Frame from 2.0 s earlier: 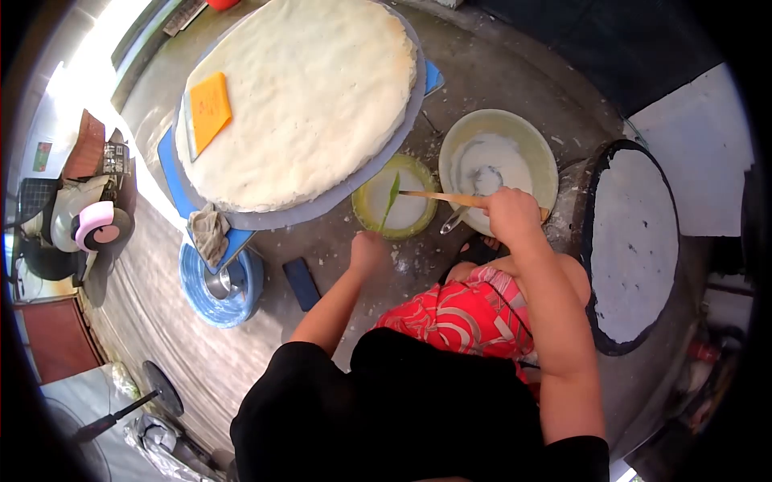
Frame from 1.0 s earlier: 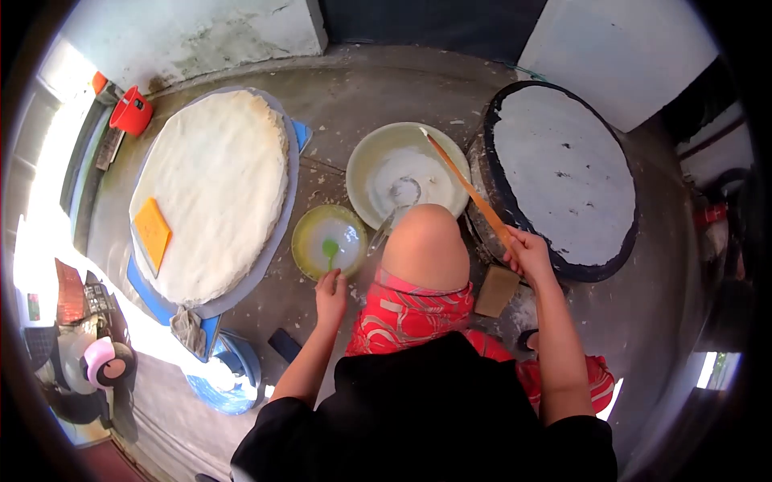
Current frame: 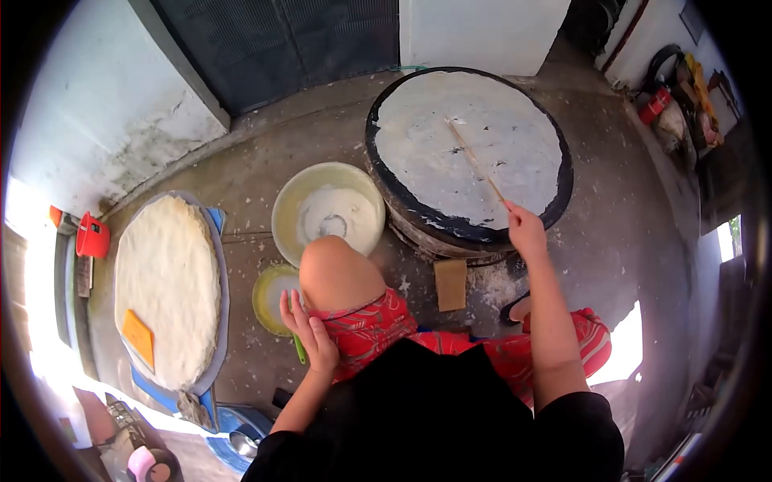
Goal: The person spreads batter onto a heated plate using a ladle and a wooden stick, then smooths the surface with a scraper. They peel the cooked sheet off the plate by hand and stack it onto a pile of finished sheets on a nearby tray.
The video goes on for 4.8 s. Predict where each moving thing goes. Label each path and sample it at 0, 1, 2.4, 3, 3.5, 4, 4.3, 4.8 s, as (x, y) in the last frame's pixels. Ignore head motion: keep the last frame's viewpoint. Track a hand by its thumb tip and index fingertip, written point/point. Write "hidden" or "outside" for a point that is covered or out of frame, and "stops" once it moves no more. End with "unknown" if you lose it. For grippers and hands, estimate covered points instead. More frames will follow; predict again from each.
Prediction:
long wooden stick: (480, 170) (518, 181) (391, 228) (397, 225) (511, 218) (504, 223) (532, 240) (535, 236)
left hand: (315, 318)/(294, 293) (320, 316)/(299, 292) (311, 324)/(291, 299) (303, 326)/(285, 303) (321, 323)/(303, 296) (321, 323)/(303, 297) (322, 323)/(304, 296) (327, 321)/(310, 295)
right hand: (513, 217)/(509, 203) (535, 229)/(533, 217) (411, 246)/(412, 242) (454, 262)/(441, 246) (531, 272)/(528, 252) (518, 266)/(514, 248) (536, 281)/(532, 263) (542, 286)/(542, 269)

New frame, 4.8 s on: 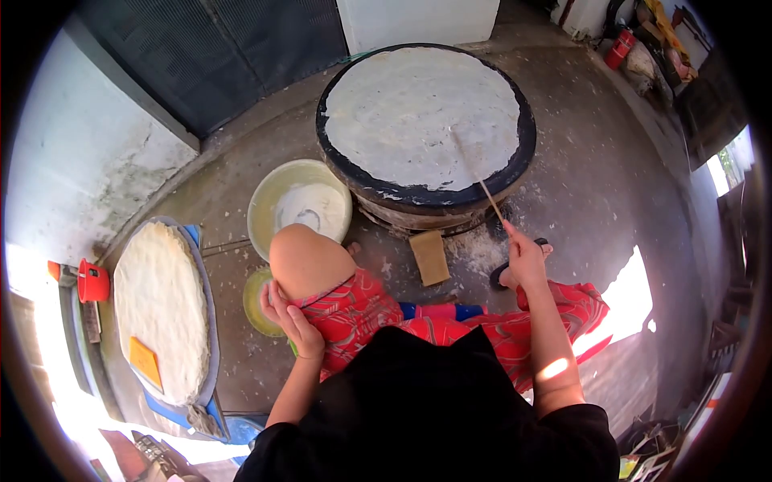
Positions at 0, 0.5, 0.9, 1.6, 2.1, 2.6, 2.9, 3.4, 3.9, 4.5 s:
long wooden stick: (480, 182) (463, 203) (470, 207) (468, 187) (492, 194) (445, 114) (315, 190) (329, 200) stops
orange scraper: (144, 361) (144, 361) (144, 361) (144, 361) (144, 361) (144, 361) (144, 361) (144, 361) (140, 361) (121, 346)
left hand: (291, 305)/(274, 283) (291, 306)/(273, 284) (291, 308)/(275, 284) (293, 305)/(275, 281) (286, 307)/(269, 285) (283, 306)/(265, 285) (281, 305)/(262, 287) (272, 305)/(248, 286) (153, 350)/(147, 350) (127, 355)/(128, 359)
right hand: (516, 240)/(513, 222) (504, 269)/(499, 249) (508, 269)/(501, 252) (495, 246)/(493, 223) (508, 248)/(503, 233) (467, 152)/(464, 139) (347, 210)/(340, 200) (379, 246)/(371, 229) (437, 277)/(434, 270) (419, 285)/(417, 280)

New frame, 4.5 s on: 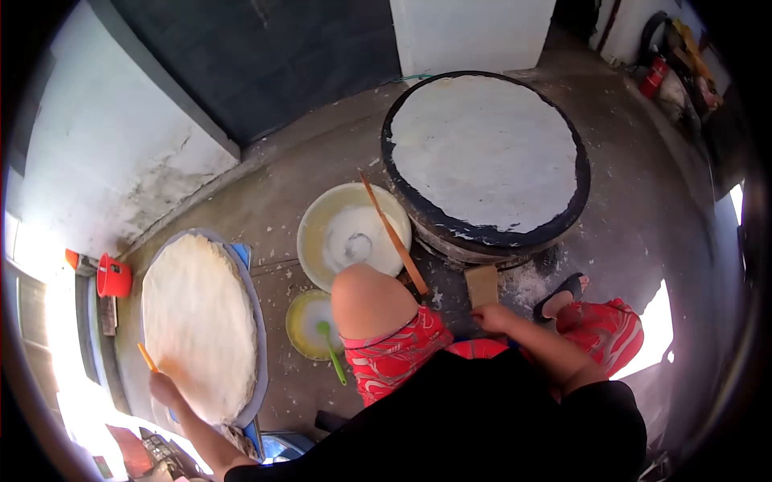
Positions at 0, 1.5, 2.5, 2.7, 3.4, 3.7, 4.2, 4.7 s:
orange scraper: (147, 358) (595, 178) (499, 64) (455, 61) (485, 255) (495, 211) (586, 192) (528, 251)
left hand: (155, 369)/(156, 373) (374, 280)/(356, 257) (404, 227)/(378, 215) (400, 232)/(375, 222) (363, 278)/(345, 264) (350, 289)/(339, 272) (375, 278)/(364, 257) (463, 226)/(471, 188)
right hand: (475, 320)/(471, 314) (603, 178)/(617, 168) (514, 66)/(510, 51) (470, 59)/(461, 46) (468, 273)/(468, 272) (529, 216)/(528, 206) (589, 197)/(597, 192) (533, 259)/(542, 244)

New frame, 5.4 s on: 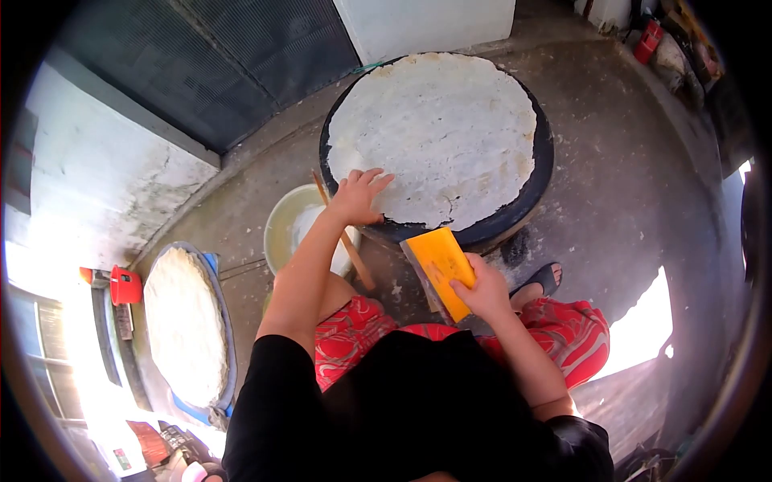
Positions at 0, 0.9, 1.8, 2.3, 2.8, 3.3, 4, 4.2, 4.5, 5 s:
long wooden stick: (350, 247) (350, 247) (350, 247) (350, 247) (350, 247) (350, 247) (350, 247) (346, 241) (341, 232) (331, 217)
orange scraper: (440, 272) (426, 275) (447, 253) (442, 192) (247, 110) (229, 342) (265, 201) (233, 231) (205, 268) (182, 288)
large thin round pancake sheet: (432, 139) (449, 102) (429, 159) (314, 137) (218, 163) (176, 326) (190, 330) stops
left hand: (379, 205)/(388, 186) (376, 102)/(375, 95) (347, 207)/(339, 212) (214, 96)/(215, 94) (116, 184)/(117, 184) (178, 401)/(170, 394) (186, 401)/(183, 392) (199, 366)/(186, 366) (203, 358)/(186, 355) (184, 309)/(185, 309)
right hand: (455, 282)/(462, 258) (444, 289)/(444, 265) (483, 265)/(473, 243) (448, 124)/(464, 74) (181, 69)/(187, 60) (189, 323)/(176, 326) (239, 194)/(245, 203) (218, 230)/(223, 237) (198, 274)/(198, 270) (257, 245)/(261, 239)

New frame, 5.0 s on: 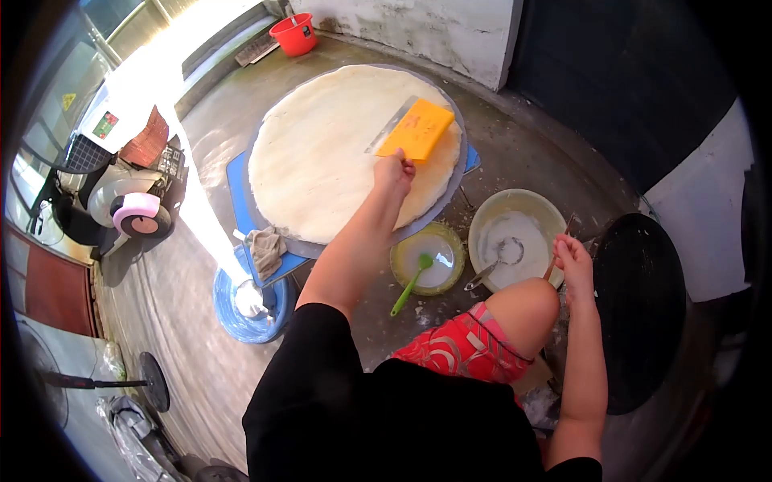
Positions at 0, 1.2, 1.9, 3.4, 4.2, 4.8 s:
long wooden stick: (554, 261) (575, 264) (583, 301) (463, 267) (516, 247) (602, 316)
green plastic spoon: (410, 284) (410, 284) (410, 284) (415, 253) (420, 263) (420, 263)
left hand: (399, 147)/(400, 149) (463, 276)/(465, 269) (457, 284)/(460, 275) (408, 276)/(407, 286) (464, 273)/(465, 281) (488, 268)/(485, 270)
right hand: (560, 242)/(557, 237) (591, 328)/(601, 303) (587, 369)/(603, 357) (491, 281)/(484, 275) (555, 266)/(548, 257) (608, 390)/(612, 376)

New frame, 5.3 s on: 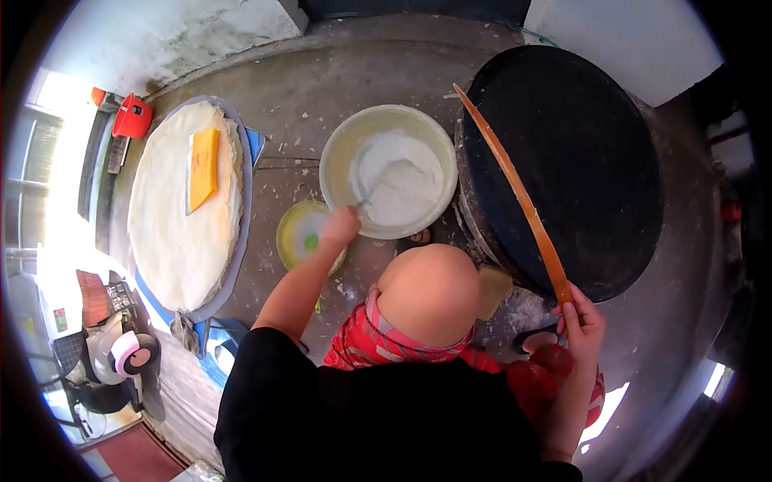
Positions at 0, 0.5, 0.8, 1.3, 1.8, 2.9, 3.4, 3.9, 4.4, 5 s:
long wooden stick: (522, 195) (520, 201) (522, 202) (541, 191) (547, 204) (546, 167) (568, 176) (561, 135) (553, 124) (546, 111)
metal ladle: (375, 189) (396, 195) (378, 192) (380, 215) (343, 177) (466, 120) (473, 94) (484, 58) (393, 149) (381, 192)
left hand: (354, 216)/(353, 219) (378, 219)/(373, 223) (367, 226)/(363, 228) (362, 238)/(374, 247) (309, 233)/(335, 238) (477, 168)/(484, 163) (486, 113)/(490, 119) (510, 67)/(548, 72) (390, 185)/(419, 180) (378, 217)/(396, 211)
right hand: (567, 306)/(569, 283) (569, 312)/(572, 288) (568, 313)/(571, 289) (571, 314)/(575, 290) (572, 318)/(575, 307) (565, 254)/(573, 226) (590, 275)/(598, 243) (576, 216)/(580, 184) (580, 207)/(582, 180) (564, 187)/(571, 158)

